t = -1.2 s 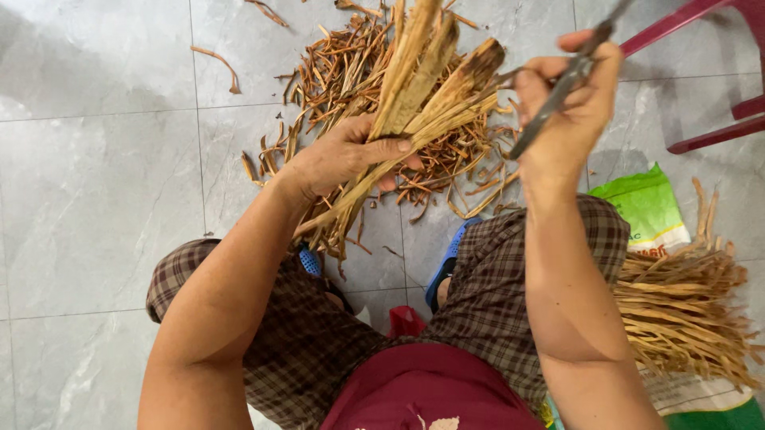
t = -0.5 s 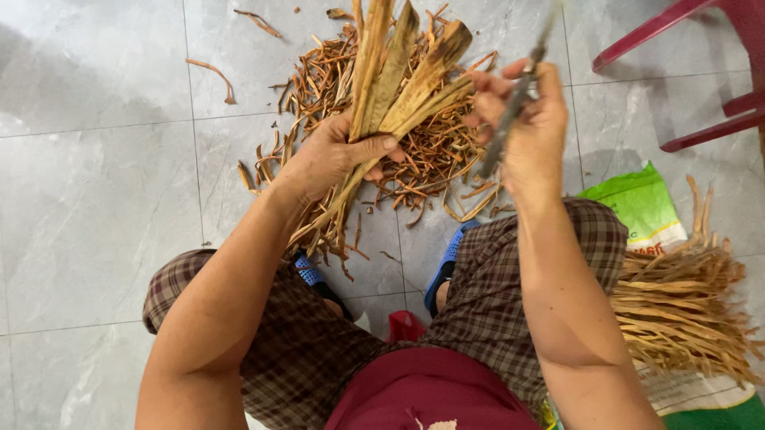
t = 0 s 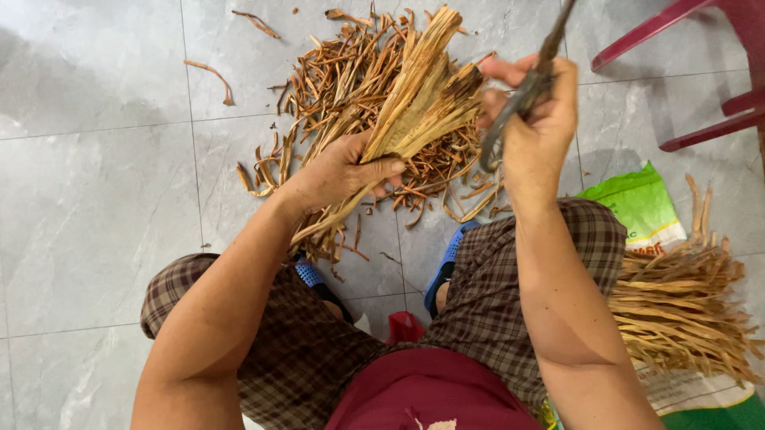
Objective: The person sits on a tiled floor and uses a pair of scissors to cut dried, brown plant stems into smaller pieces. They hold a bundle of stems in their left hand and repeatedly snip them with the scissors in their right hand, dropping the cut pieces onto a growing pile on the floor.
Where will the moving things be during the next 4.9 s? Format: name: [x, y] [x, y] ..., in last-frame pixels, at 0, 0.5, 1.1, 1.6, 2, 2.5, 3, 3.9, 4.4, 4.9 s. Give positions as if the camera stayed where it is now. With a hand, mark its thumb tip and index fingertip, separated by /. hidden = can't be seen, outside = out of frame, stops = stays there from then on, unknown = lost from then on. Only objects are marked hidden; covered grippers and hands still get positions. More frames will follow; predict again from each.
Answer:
dark metal scissors: [538, 78] [559, 82] [550, 70] [504, 99] [475, 101] [489, 130] [478, 131] [448, 135] [446, 141] [463, 122]
bundle of dried brown plant stems: [390, 141] [383, 138] [416, 172] [398, 159] [412, 163] [373, 149] [361, 147] [337, 135] [338, 134] [331, 133]
left hand: [401, 165]/[402, 163] [391, 154]/[395, 152] [423, 205]/[424, 203] [419, 183]/[414, 188] [430, 199]/[438, 135] [398, 162]/[381, 121] [382, 149]/[378, 174] [352, 121]/[357, 143] [355, 124]/[358, 145] [350, 119]/[356, 141]
right hand: [489, 85]/[522, 68] [503, 83]/[530, 64] [482, 105]/[508, 56] [475, 126]/[473, 63] [425, 146]/[432, 88] [458, 172]/[472, 86] [456, 169]/[462, 102] [434, 181]/[439, 114] [426, 178]/[431, 128] [439, 154]/[446, 121]

